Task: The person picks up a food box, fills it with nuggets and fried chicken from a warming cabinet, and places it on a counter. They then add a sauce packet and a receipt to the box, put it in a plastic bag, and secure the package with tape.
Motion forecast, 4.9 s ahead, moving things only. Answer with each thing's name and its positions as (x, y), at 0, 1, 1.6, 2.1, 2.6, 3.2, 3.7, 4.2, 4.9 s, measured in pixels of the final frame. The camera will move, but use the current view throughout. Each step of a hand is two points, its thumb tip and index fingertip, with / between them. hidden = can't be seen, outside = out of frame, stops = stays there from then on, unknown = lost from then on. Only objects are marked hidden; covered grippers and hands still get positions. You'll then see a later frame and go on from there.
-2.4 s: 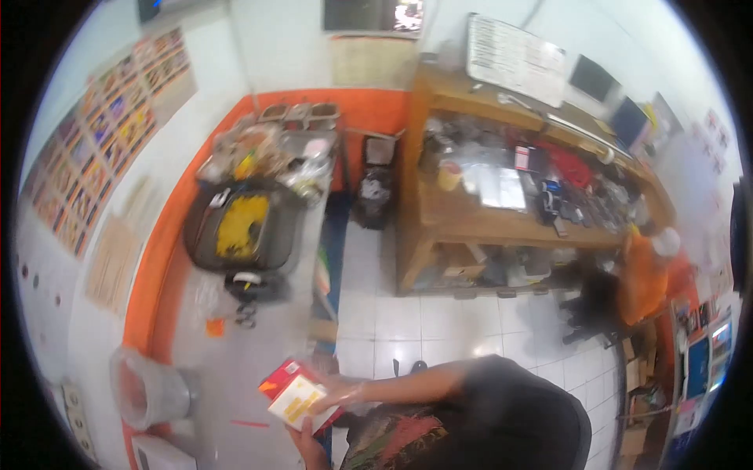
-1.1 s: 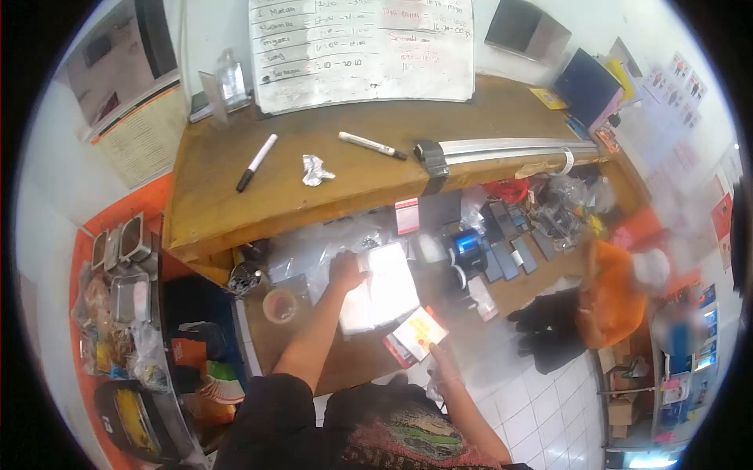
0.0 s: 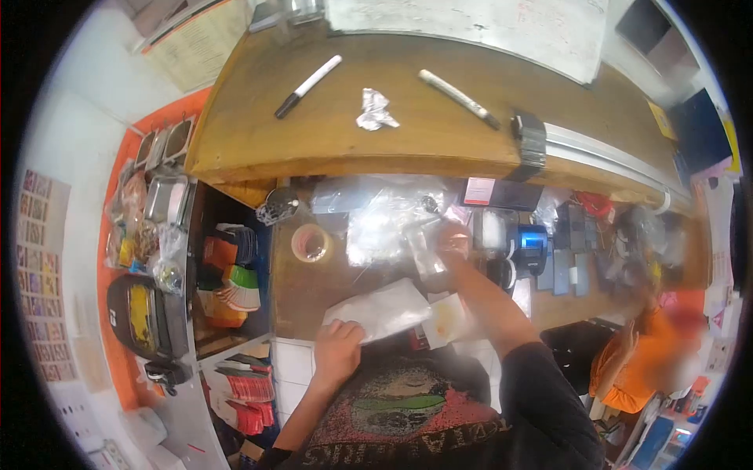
small pack of clear plastic bags: (426, 247) (432, 247) (395, 225) hidden hidden hidden hidden hidden hidden
black plastic spoon: hidden hidden hidden (433, 209) (433, 209) (433, 209) (432, 205) (408, 216) (426, 228)
left hand: (352, 342)/(356, 338) (352, 196)/(348, 197) (384, 240)/(377, 234) (380, 202)/(364, 184) (368, 169)/(365, 158) (377, 157)/(373, 146) (384, 150)/(381, 136) (380, 220)/(376, 210) (332, 138)/(328, 131)
right hand: (440, 238)/(447, 231) (428, 252)/(436, 236) (401, 222)/(402, 217) (434, 141)/(426, 139) (456, 255)/(460, 253) (455, 270)/(457, 269) (425, 210)/(428, 206) (420, 183)/(424, 181) (439, 234)/(440, 229)

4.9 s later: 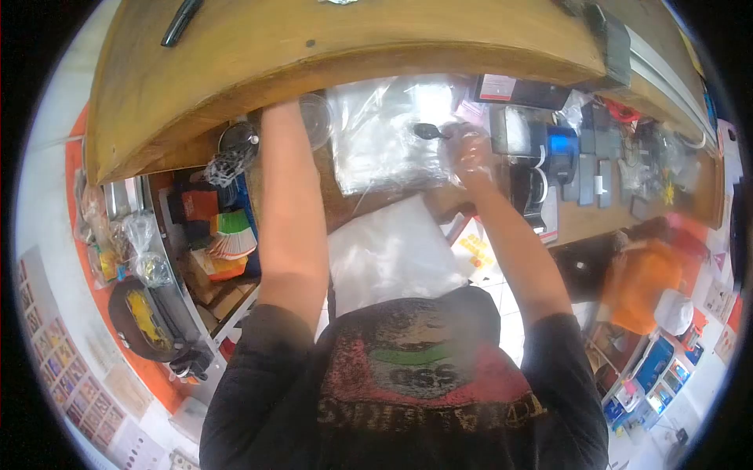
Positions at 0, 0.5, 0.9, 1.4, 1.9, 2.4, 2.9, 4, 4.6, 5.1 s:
large stack of clear plastic bags: (392, 253) (392, 253) (392, 253) (392, 253) (392, 253) (392, 253) (392, 253) (531, 229) (609, 279) (433, 166)
black plastic spoon: (432, 132) (391, 85) hidden hidden hidden hidden hidden hidden hidden hidden
clear plastic carrier bag: hidden hidden hidden hidden (422, 137) (424, 141) (418, 158) (367, 263) (375, 213) (361, 238)
left hand: (283, 42)/(276, 35) (336, 135)/(328, 118) (334, 143)/(330, 137) (397, 55)/(381, 42) (403, 134)/(404, 125) (404, 137)/(398, 129) (395, 159)/(395, 154) (349, 278)/(363, 265) (375, 153)/(366, 136) (335, 188)/(332, 176)
right hand: (450, 138)/(451, 132) (397, 103)/(405, 98) (395, 46)/(408, 29) (476, 148)/(473, 143) (511, 207)/(508, 202) (474, 208)/(472, 199) (449, 151)/(460, 149) (592, 264)/(593, 226) (628, 322)/(642, 291) (510, 194)/(505, 165)

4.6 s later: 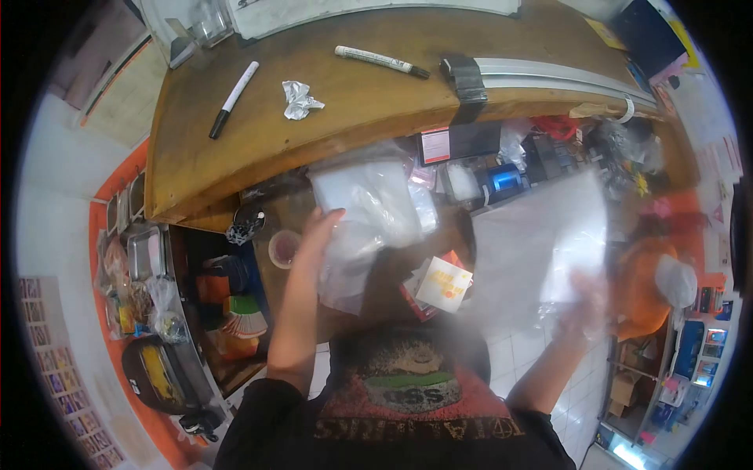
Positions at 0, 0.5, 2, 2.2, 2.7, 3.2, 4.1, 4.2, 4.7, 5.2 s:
large stack of clear plastic bags: (540, 250) (377, 209) (373, 199) stops
clear plastic carrier bag: (351, 258) (344, 281) (417, 281) (417, 273) (328, 310) (358, 336) (425, 348) (445, 345) (444, 348) (437, 339)
left hand: (343, 212)/(339, 205) (320, 243)/(318, 237) (373, 281)/(378, 269) (351, 290)/(355, 282) (321, 329)/(324, 324) (350, 352)/(347, 350) (395, 348)/(392, 344) (432, 367)/(430, 361) (452, 361)/(448, 356) (447, 351)/(442, 337)
right hand: (577, 278)/(585, 250) (417, 206)/(416, 193) (502, 279)/(501, 268) (504, 261)/(507, 251) (363, 347)/(364, 334) (387, 378)/(390, 368) (480, 372)/(471, 365) (471, 373)/(461, 363) (458, 375)/(449, 357) (463, 326)/(465, 322)

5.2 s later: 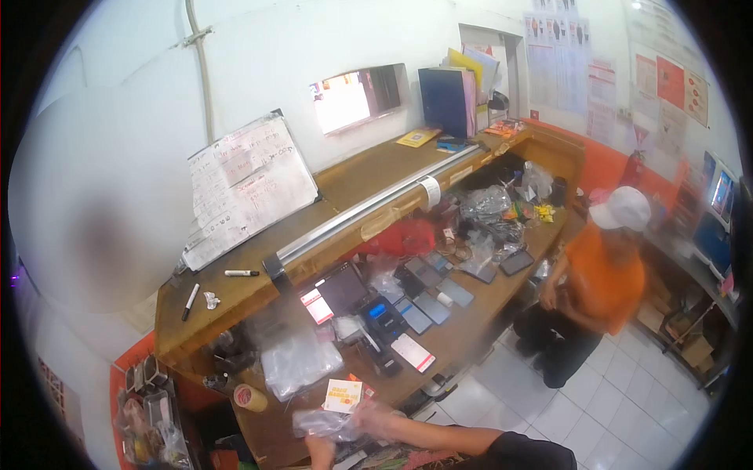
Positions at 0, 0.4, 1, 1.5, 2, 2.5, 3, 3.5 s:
clear plastic carrier bag: (326, 424) (344, 422) (355, 414) (333, 416) (311, 413) (313, 456) (346, 435) (342, 435)
left hand: (335, 431)/(326, 420) (333, 431)/(323, 422) (300, 433)/(297, 433) (309, 424)/(301, 424) (284, 450)/(281, 448) (289, 445)/(275, 443) (332, 403)/(331, 403) (319, 406)/(306, 395)
right hand: (352, 415)/(355, 412) (358, 416)/(362, 410) (398, 379)/(401, 378) (365, 398)/(363, 398) (376, 397)/(369, 388) (374, 378)/(378, 384) (345, 387)/(348, 392) (361, 387)/(358, 389)

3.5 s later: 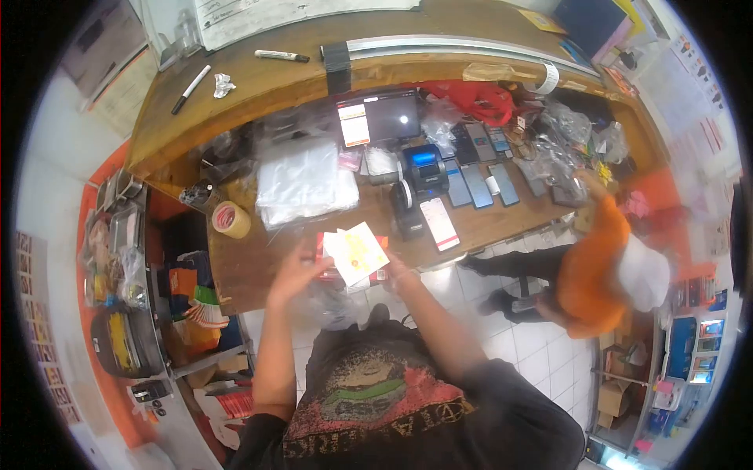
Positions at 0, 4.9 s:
red and white food box: (354, 256) (270, 271)
clear plastic carrier bag: (335, 302) (286, 256)
left hand: (325, 261)/(309, 240) (236, 269)/(236, 248)
right hand: (377, 245)/(368, 245) (274, 236)/(274, 228)

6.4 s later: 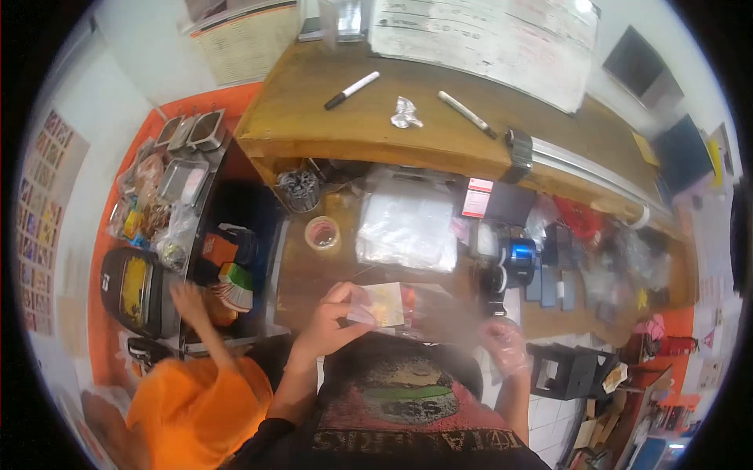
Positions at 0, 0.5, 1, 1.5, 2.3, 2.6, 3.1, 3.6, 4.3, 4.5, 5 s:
crumpled clear plastic glove: (540, 220) (540, 220) (540, 220) (547, 216) (560, 223) (542, 236) (358, 317) (347, 272) (344, 298) stops
left hand: (373, 319)/(374, 312) (390, 208)/(387, 205) (493, 221)/(493, 220) (552, 215)/(557, 213) (560, 221)/(553, 221) (544, 243)/(538, 242) (342, 337)/(337, 312) (319, 302)/(313, 285) (359, 311)/(361, 309) (353, 311)/(354, 310) (351, 311)/(353, 303)
right hand: (477, 335)/(476, 336) (520, 337)/(515, 333) (523, 383)/(517, 379) (560, 377)/(556, 374) (582, 310)/(580, 305) (547, 265)/(563, 232) (400, 327)/(386, 316) (346, 281)/(347, 274) (335, 320)/(326, 314) (323, 317)/(312, 312) (316, 323)/(310, 318)

